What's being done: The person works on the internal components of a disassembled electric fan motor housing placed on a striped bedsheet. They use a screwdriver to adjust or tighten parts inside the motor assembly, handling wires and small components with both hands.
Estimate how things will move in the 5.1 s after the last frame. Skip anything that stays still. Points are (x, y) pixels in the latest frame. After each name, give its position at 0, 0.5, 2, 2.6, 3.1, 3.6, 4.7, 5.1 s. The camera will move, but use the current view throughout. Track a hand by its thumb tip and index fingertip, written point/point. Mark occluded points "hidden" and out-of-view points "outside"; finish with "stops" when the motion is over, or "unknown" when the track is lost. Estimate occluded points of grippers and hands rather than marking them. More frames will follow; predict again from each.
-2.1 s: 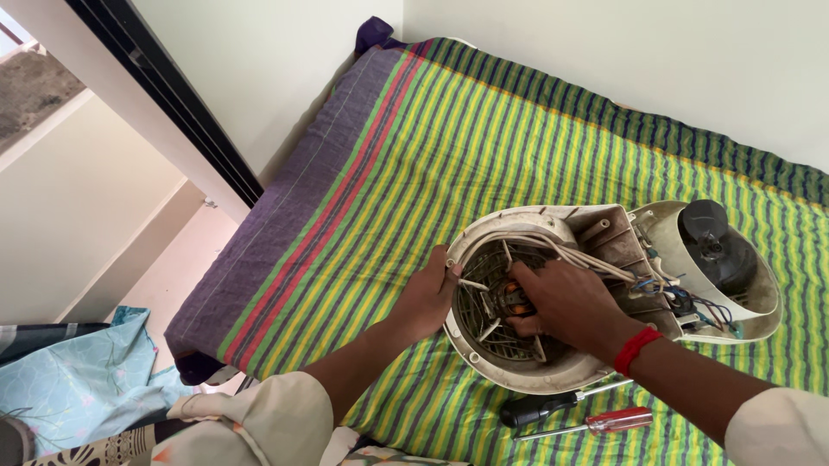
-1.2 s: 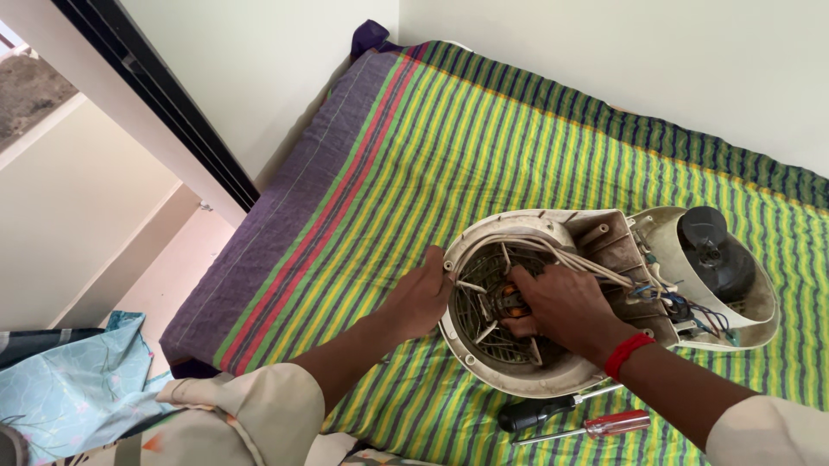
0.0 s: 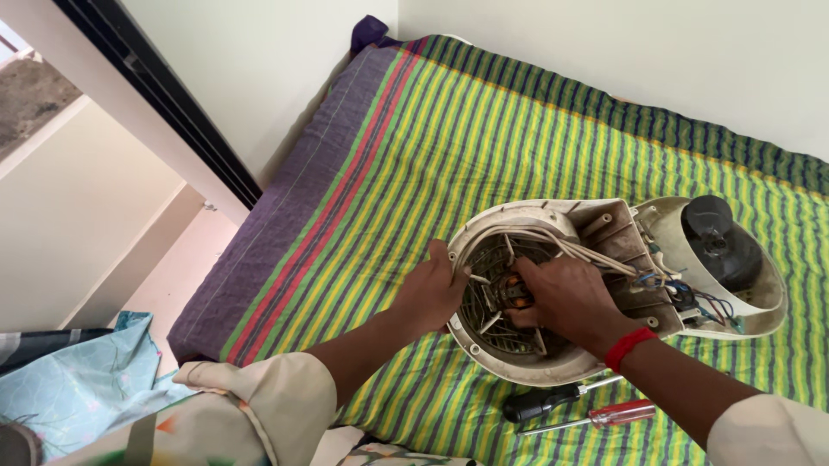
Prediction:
left hand: (469, 269)/(445, 262) (464, 278)/(442, 261) (470, 287)/(448, 235) (469, 278)/(444, 225) (499, 257)/(499, 250) (507, 246)/(501, 241) (507, 256)/(501, 255) (504, 252)/(494, 251)
right hand: (509, 318)/(526, 274) (509, 315)/(518, 267) (558, 263)/(543, 259) (554, 250)/(545, 243) (543, 245)/(541, 236) (533, 237)/(534, 226) (528, 261)/(524, 254) (522, 253)/(521, 250)

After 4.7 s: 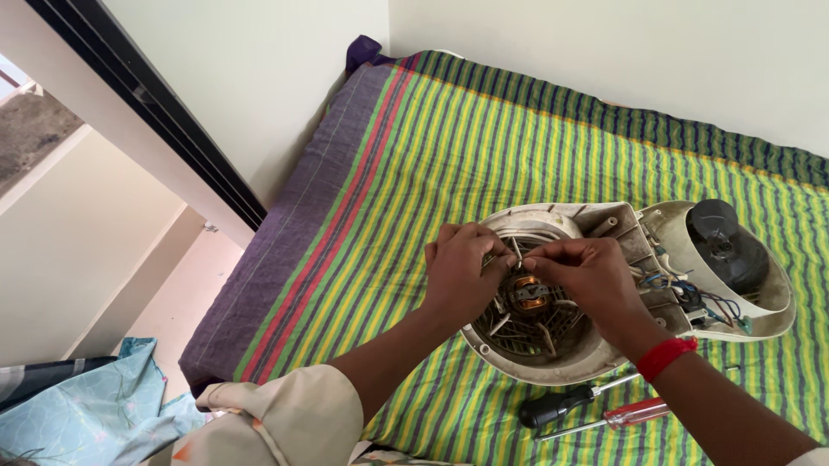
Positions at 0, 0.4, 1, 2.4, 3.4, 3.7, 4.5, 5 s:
left hand: (512, 261)/(505, 260) (508, 258)/(498, 257) (466, 256)/(453, 228) (474, 285)/(471, 266) (475, 294)/(476, 278) (475, 297)/(474, 280) stops
right hand: (532, 266)/(528, 258) (526, 257)/(524, 255) (526, 270)/(529, 267) (523, 287)/(527, 286) (520, 293)/(523, 287) (527, 289)/(527, 291) (517, 298)/(523, 297) (516, 294)/(523, 295)

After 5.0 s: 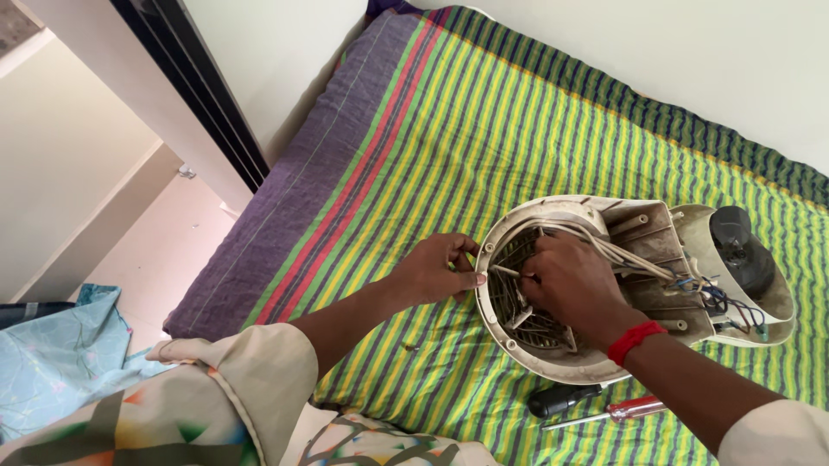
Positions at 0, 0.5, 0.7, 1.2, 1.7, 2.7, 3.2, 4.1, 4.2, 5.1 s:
black-handled screwdriver: (573, 396) (573, 396) (573, 396) (573, 396) (578, 393) (609, 382) (715, 307) (535, 329) (531, 336) (497, 376)
left hand: (482, 281)/(479, 264) (480, 281)/(477, 261) (479, 280)/(477, 260) (486, 263)/(469, 217) (484, 233)/(486, 217) (485, 228)/(486, 209) (489, 243)/(491, 227) (522, 247)/(520, 267) (525, 256)/(518, 278) (509, 292)/(509, 311)
right hand: (527, 282)/(532, 283) (529, 291)/(530, 274) (536, 287)/(536, 268) (649, 274)/(647, 261) (549, 426)/(550, 400) (588, 389)/(584, 353) (719, 301)/(725, 238) (521, 387)/(516, 368) (513, 398)/(512, 382) (490, 437)/(476, 399)

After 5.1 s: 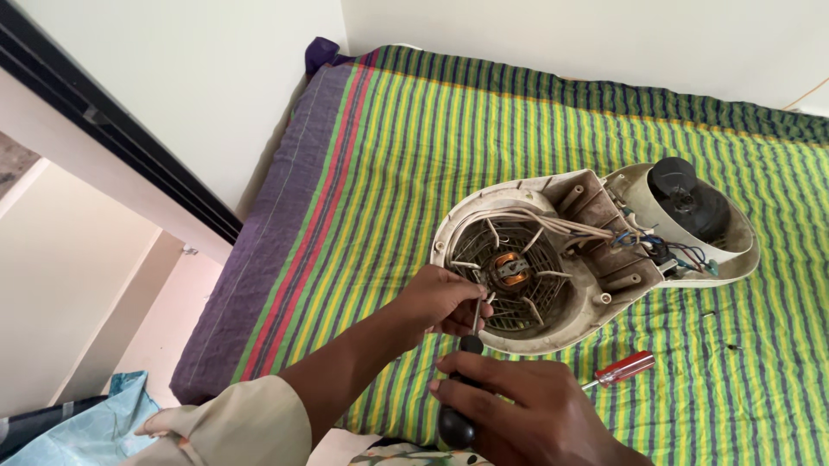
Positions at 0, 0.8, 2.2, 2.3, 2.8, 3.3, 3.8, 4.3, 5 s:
black-handled screwdriver: (466, 362) (465, 355) (466, 347) (467, 347) (467, 347) (468, 352) (465, 352) (474, 343) (480, 279)
left hand: (482, 286)/(486, 304) (481, 287)/(482, 302) (482, 284)/(481, 300) (482, 285)/(481, 300) (483, 285)/(482, 301) (485, 287)/(482, 301) (486, 285)/(482, 299) (478, 275)/(477, 297) (476, 277)/(481, 267)
right hand: (471, 421)/(444, 386) (466, 413)/(444, 377) (451, 394)/(447, 352) (451, 393)/(450, 352) (451, 402)/(452, 358) (446, 399)/(453, 367) (451, 406)/(444, 368) (449, 373)/(468, 342) (459, 300)/(478, 257)

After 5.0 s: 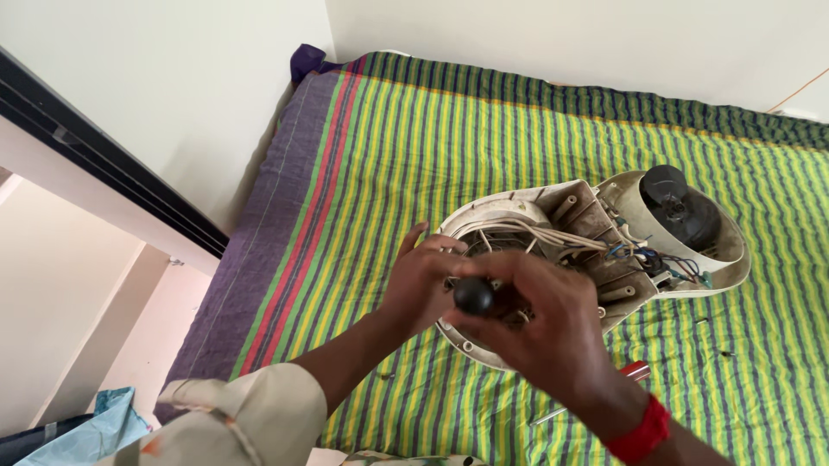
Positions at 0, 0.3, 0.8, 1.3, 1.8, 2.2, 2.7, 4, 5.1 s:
black-handled screwdriver: (474, 294) (483, 244) (491, 217) (492, 217) (482, 217) (498, 204) (478, 216) (478, 221) (487, 215)
left hand: (470, 288)/(474, 278) (471, 277)/(469, 272) (487, 268)/(477, 272) (482, 269)/(480, 266) (476, 269)/(478, 266) (484, 269)/(481, 257) (479, 270)/(478, 262) (478, 272)/(476, 264) (482, 266)/(486, 258)
right hand: (453, 318)/(471, 273) (467, 265)/(479, 218) (511, 194)/(488, 178) (490, 222)/(490, 183) (479, 208)/(486, 175) (477, 193)/(507, 163) (477, 211)/(463, 180) (481, 219)/(469, 187) (478, 216)/(484, 188)

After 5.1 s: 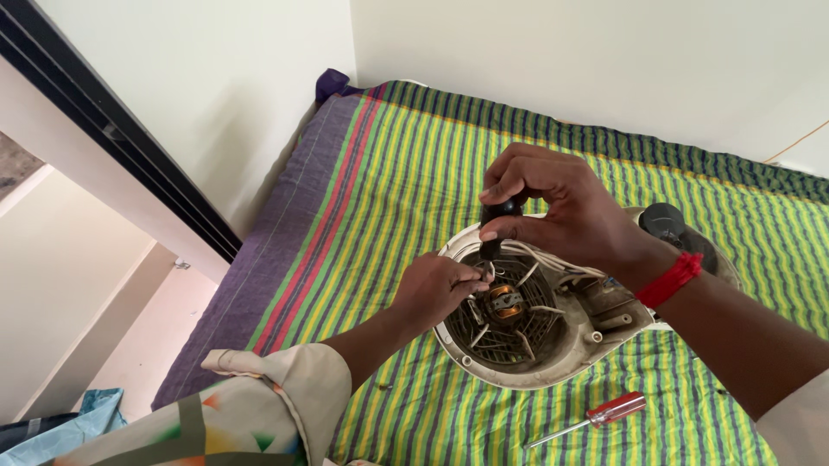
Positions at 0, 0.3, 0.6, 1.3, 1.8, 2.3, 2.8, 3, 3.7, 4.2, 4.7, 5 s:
black-handled screwdriver: (492, 237) (488, 236) (494, 234) (497, 234) (492, 236) (505, 233) (504, 235) (509, 235) (513, 215) (509, 221) (513, 218) (513, 216)
left hand: (484, 287)/(488, 280) (480, 286)/(487, 277) (483, 286)/(487, 278) (488, 286)/(488, 279) (484, 288)/(485, 282) (495, 289)/(488, 277) (495, 286)/(494, 278) (499, 293)/(494, 271) (522, 250)/(510, 214) (511, 251)/(510, 222) (526, 256)/(504, 214) (516, 243)/(507, 208)
right hand: (484, 235)/(491, 208) (500, 229)/(477, 200) (495, 228)/(491, 201) (495, 235)/(500, 202) (504, 233)/(484, 203) (495, 239)/(514, 201) (511, 236)/(520, 207) (508, 239)/(534, 206) (494, 218)/(534, 197) (515, 227)/(504, 198) (492, 225)/(530, 205) (496, 236)/(503, 204)

